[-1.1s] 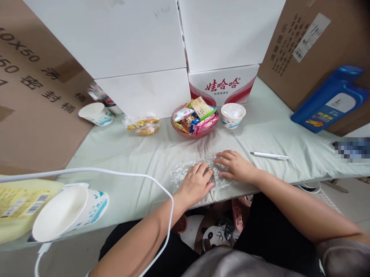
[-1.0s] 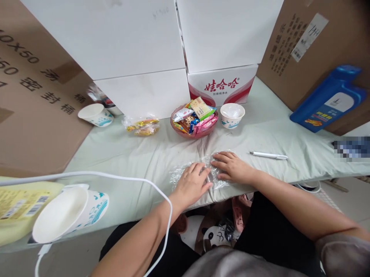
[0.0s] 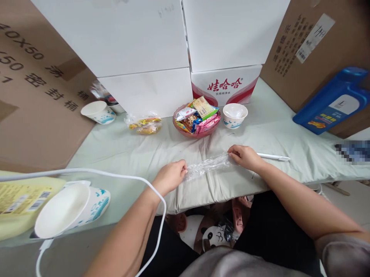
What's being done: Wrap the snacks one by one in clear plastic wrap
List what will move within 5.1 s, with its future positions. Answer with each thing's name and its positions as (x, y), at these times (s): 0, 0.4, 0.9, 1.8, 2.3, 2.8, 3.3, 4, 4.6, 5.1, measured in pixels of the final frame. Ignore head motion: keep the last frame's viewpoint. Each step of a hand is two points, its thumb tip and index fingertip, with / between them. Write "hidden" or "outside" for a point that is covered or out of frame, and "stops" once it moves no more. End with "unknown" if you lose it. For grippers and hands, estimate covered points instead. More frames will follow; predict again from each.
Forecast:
clear plastic wrap sheet: (209, 165) (207, 165) (212, 163) (212, 164) (215, 170) (214, 165) (211, 163) (213, 168) (213, 171) (209, 165)
left hand: (185, 170)/(186, 172) (183, 167)/(182, 167) (217, 193)/(218, 170) (213, 178)/(211, 163) (225, 204)/(234, 192) (214, 173)/(211, 166) (213, 171)/(205, 161) (209, 176)/(212, 173) (209, 175)/(215, 169) (202, 170)/(209, 156)
right hand: (230, 155)/(228, 155) (228, 154)/(228, 154) (234, 147)/(234, 145) (237, 160)/(232, 152) (242, 194)/(224, 187) (219, 163)/(219, 147) (214, 156)/(210, 145) (214, 163)/(211, 155) (219, 181)/(215, 185) (212, 160)/(211, 157)

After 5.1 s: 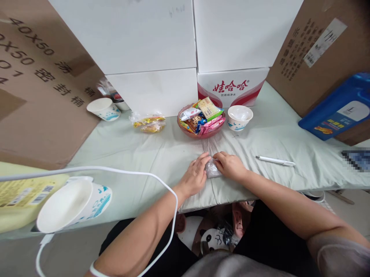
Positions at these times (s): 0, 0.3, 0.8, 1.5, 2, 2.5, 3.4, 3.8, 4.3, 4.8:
clear plastic wrap sheet: (147, 119) (147, 119) (147, 119) (147, 119) (146, 119) (145, 120) (214, 164) (210, 169) (216, 168) (215, 166)
bunch of yellow snack bars: (149, 121) (149, 121) (149, 121) (149, 121) (149, 121) (155, 118) (213, 165) (208, 171) (214, 168) (214, 168)
white utility knife: (275, 161) (275, 161) (275, 161) (275, 161) (275, 161) (270, 160) (262, 159) (246, 167) (269, 156) (269, 156)
left hand: (204, 171)/(212, 158) (213, 174)/(213, 163) (210, 174)/(210, 159) (213, 175)/(212, 163) (215, 173)/(213, 164) unknown
right hand: (215, 162)/(214, 159) (224, 154)/(222, 153) (220, 159)/(216, 160) (233, 107)/(238, 108) (137, 130)/(125, 116) (149, 125)/(147, 121) (261, 160)/(260, 156) (219, 168)/(215, 164) (239, 155)/(237, 148) (234, 154)/(230, 155)

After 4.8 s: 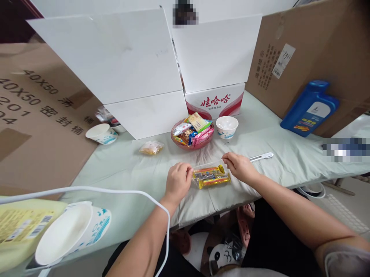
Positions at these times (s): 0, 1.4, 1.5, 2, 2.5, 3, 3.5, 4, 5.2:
clear plastic wrap sheet: (209, 174) (215, 179) (216, 180) (222, 199) (208, 180) (212, 174) (213, 174) (213, 175) (207, 187)
bunch of yellow snack bars: (211, 176) (213, 176) (213, 177) (210, 178) (220, 160) (181, 134) (179, 136) (179, 135) (186, 131)
left hand: (189, 169)/(190, 170) (197, 190)/(201, 191) (192, 189)/(198, 189) (197, 189)/(202, 186) (197, 204)/(193, 177) (199, 205)/(194, 177) (199, 205)/(194, 177) (198, 203)/(194, 177) (187, 194)/(185, 191)
right hand: (225, 159)/(223, 161) (225, 164)/(219, 165) (227, 167)/(221, 166) (215, 184)/(211, 169) (226, 164)/(219, 153) (186, 138)/(179, 129) (181, 136)/(179, 138) (183, 138)/(181, 142) (229, 182)/(233, 186)

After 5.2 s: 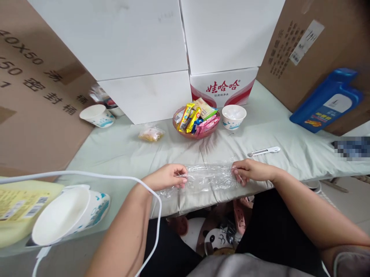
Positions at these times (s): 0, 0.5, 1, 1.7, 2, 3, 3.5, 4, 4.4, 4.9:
clear plastic wrap sheet: (209, 178) (210, 175) (208, 171) (209, 171) (209, 170) (213, 172) (210, 171) stops
left hand: (189, 183)/(186, 181) (187, 183)/(186, 179) (192, 182)/(191, 171) (194, 170)/(187, 168) (194, 163)/(187, 165) (196, 173)/(191, 172) (190, 168)/(188, 171) (185, 163)/(185, 170) (191, 165)/(190, 164) (189, 161)/(188, 161)
right hand: (233, 174)/(237, 178) (240, 168)/(239, 168) (221, 178)/(221, 155) (229, 169)/(231, 168) (228, 165)/(226, 161) (232, 162)/(233, 162) (233, 157)/(231, 158) (235, 157)/(235, 157) stops

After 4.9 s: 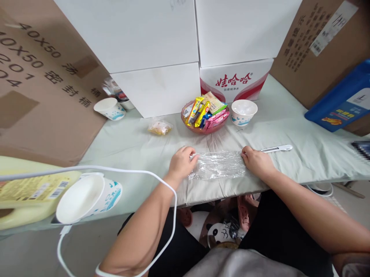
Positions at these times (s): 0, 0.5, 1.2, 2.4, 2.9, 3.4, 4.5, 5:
left hand: (196, 155)/(195, 155) (184, 154)/(187, 153) (193, 161)/(192, 158) (189, 166)/(188, 169) (209, 178)/(213, 167) (208, 169)/(211, 157) (198, 161)/(187, 165) (186, 156)/(185, 159)
right hand: (243, 154)/(244, 154) (243, 154)/(243, 153) (243, 153)/(243, 154) (241, 152)/(241, 154) (241, 151)/(243, 152) (231, 188)/(229, 181) (225, 166)/(223, 153) (225, 166)/(223, 153)

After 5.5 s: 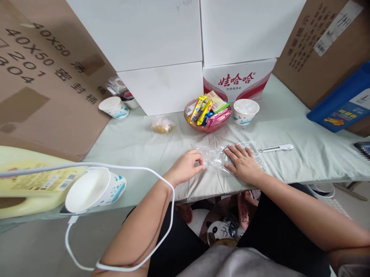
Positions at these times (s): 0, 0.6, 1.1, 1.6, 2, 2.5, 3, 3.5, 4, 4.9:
left hand: (204, 168)/(201, 167) (201, 172)/(198, 162) (208, 179)/(205, 173) (209, 166)/(206, 167) (194, 173)/(191, 166) (193, 150)/(194, 150) (217, 178)/(216, 154) (193, 174)/(195, 176) (190, 153)/(192, 153) (188, 149)/(188, 147)
right hand: (226, 163)/(225, 150) (226, 163)/(225, 151) (226, 163)/(225, 151) (225, 163)/(224, 151) (225, 163)/(224, 151) (223, 165)/(222, 151) (240, 153)/(244, 139) (249, 169)/(246, 166) (253, 152)/(251, 153) (242, 151)/(244, 149)

